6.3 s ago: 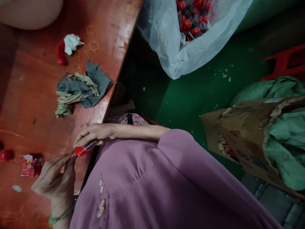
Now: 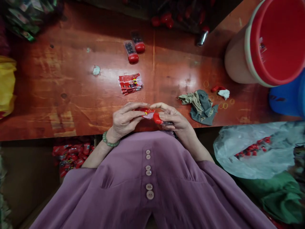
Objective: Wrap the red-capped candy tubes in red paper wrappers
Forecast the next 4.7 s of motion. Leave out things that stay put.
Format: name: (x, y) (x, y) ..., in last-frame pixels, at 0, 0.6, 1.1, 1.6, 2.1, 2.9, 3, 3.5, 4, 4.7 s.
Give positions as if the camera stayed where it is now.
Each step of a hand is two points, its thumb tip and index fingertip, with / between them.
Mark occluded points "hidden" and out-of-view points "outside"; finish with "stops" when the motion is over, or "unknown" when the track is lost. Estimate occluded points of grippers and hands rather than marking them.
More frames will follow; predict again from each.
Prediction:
red-capped candy tube: (161, 120) (157, 117) (156, 114) (151, 108) (143, 102) (150, 100) (149, 100) (147, 99) (145, 96) (135, 99)
red printed wrapper: (147, 113) (149, 116) (150, 112) (138, 100) (134, 97) (139, 92) (138, 94) (138, 91) (137, 89) (127, 96)
left hand: (144, 116)/(147, 116) (148, 118)/(153, 110) (151, 119)/(153, 106) (147, 106)/(148, 106) (142, 103)/(142, 102) (149, 100)/(149, 98) (146, 97)/(145, 98) (148, 95)/(146, 97) (143, 95)/(143, 94) (135, 101)/(137, 106)
right hand: (159, 117)/(151, 109) (152, 113)/(150, 111) (154, 105)/(151, 107) (148, 113)/(145, 101) (144, 106)/(141, 98) (151, 105)/(147, 96) (150, 106)/(147, 96) (148, 104)/(149, 95) (145, 102)/(144, 92) (136, 104)/(136, 95)

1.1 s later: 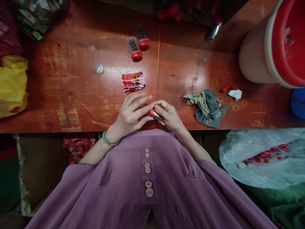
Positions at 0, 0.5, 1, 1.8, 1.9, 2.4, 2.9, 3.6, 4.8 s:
red-capped candy tube: (157, 115) (152, 109) (144, 102) (151, 100) (150, 100) (148, 99) (146, 96) (136, 99) hidden
red printed wrapper: (151, 112) (139, 99) (135, 96) (140, 91) (139, 94) (139, 90) (138, 89) (128, 95) hidden
left hand: (152, 119)/(154, 107) (147, 107)/(149, 106) (143, 103)/(144, 102) (149, 101)/(150, 98) (147, 98)/(146, 98) (148, 95)/(147, 96) (144, 95)/(144, 94) (135, 101)/(137, 106) (81, 137)/(73, 114)
right hand: (154, 106)/(152, 107) (148, 114)/(146, 101) (145, 106)/(143, 97) (152, 106)/(149, 95) (151, 106)/(148, 96) (149, 104)/(150, 95) (146, 102)/(145, 91) (136, 104)/(138, 95) (142, 86)/(137, 83)

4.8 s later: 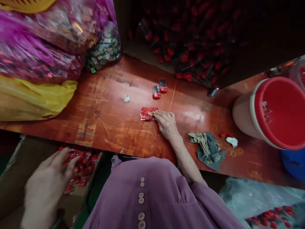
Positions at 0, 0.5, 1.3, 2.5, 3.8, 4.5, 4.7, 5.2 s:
red-capped candy tube: (163, 86) (163, 86) (169, 95) (170, 121) (161, 122) (163, 119) (158, 117) (157, 116)
red printed wrapper: (149, 114) (150, 112) (150, 112) (153, 121) (149, 124) (151, 113) (144, 109) (143, 108)
left hand: (104, 157)/(103, 135) (149, 119)/(155, 115) (152, 114)/(150, 118) (157, 125)/(156, 124) (158, 127)/(156, 125) (154, 119)/(154, 116) (154, 114)/(152, 116) (152, 114)/(152, 116)
right hand: (157, 118)/(152, 115) (156, 116)/(154, 117) (166, 96)/(166, 96) (166, 124)/(169, 119) (159, 124)/(158, 119) (166, 119)/(164, 116) (156, 121)/(156, 117) (154, 120)/(153, 118)

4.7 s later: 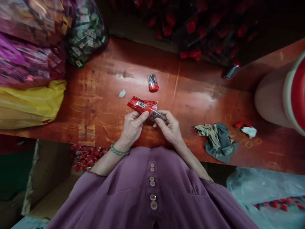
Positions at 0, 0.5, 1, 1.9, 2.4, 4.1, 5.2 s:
red-capped candy tube: (156, 115) (155, 114) (149, 113) (150, 111) (143, 112) (140, 90) (149, 111)
red printed wrapper: (140, 106) (139, 105) (134, 104) (137, 100) (130, 102) (133, 79) (140, 99)
left hand: (150, 112)/(150, 113) (149, 112)/(150, 113) (146, 109)/(148, 105) (146, 107)/(149, 107) (146, 114)/(148, 110) (134, 82)/(144, 90) (144, 104)/(148, 106)
right hand: (155, 119)/(155, 114) (153, 118)/(152, 115) (147, 118)/(146, 116) (146, 117)/(145, 118) (143, 122)/(142, 120) unknown

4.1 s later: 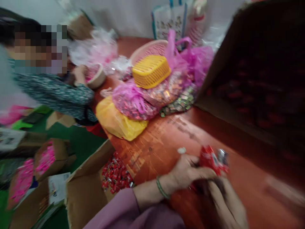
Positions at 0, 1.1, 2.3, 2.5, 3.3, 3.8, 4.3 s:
red-capped candy tube: (214, 177) (217, 211) (218, 202) (218, 203) (214, 190) (215, 185) (215, 185)
red printed wrapper: (209, 160) (210, 187) (208, 178) (209, 182) (203, 168) (203, 168) (204, 165)
left hand: (215, 171)/(215, 173) (220, 207)/(217, 201) (223, 209)/(219, 193) (223, 209)/(220, 200) (213, 188)/(209, 181) (218, 190)/(213, 193) (221, 185)/(215, 179)

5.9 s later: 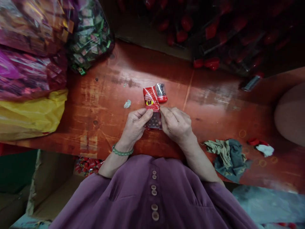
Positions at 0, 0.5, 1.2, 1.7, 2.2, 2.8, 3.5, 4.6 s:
red-capped candy tube: (153, 117) (151, 115) (147, 111) (148, 111) (147, 110) (151, 119) (155, 115) (152, 115)
red printed wrapper: (151, 99) (149, 98) (149, 96) (148, 95) (140, 92) (143, 102) (145, 99) (145, 104)
left hand: (156, 110)/(157, 115) (157, 114)/(157, 120) (149, 105)/(149, 115) (147, 102)/(153, 115) (144, 103)/(152, 108) (155, 112)/(160, 112) (157, 105)/(157, 105) (151, 107)/(156, 105)
right hand: (162, 113)/(157, 108) (159, 112)/(157, 113) (152, 116)/(153, 119) (151, 111)/(155, 108) (146, 118)/(153, 110) (150, 126)/(149, 121) (154, 118)/(151, 116) (153, 120)/(156, 111)

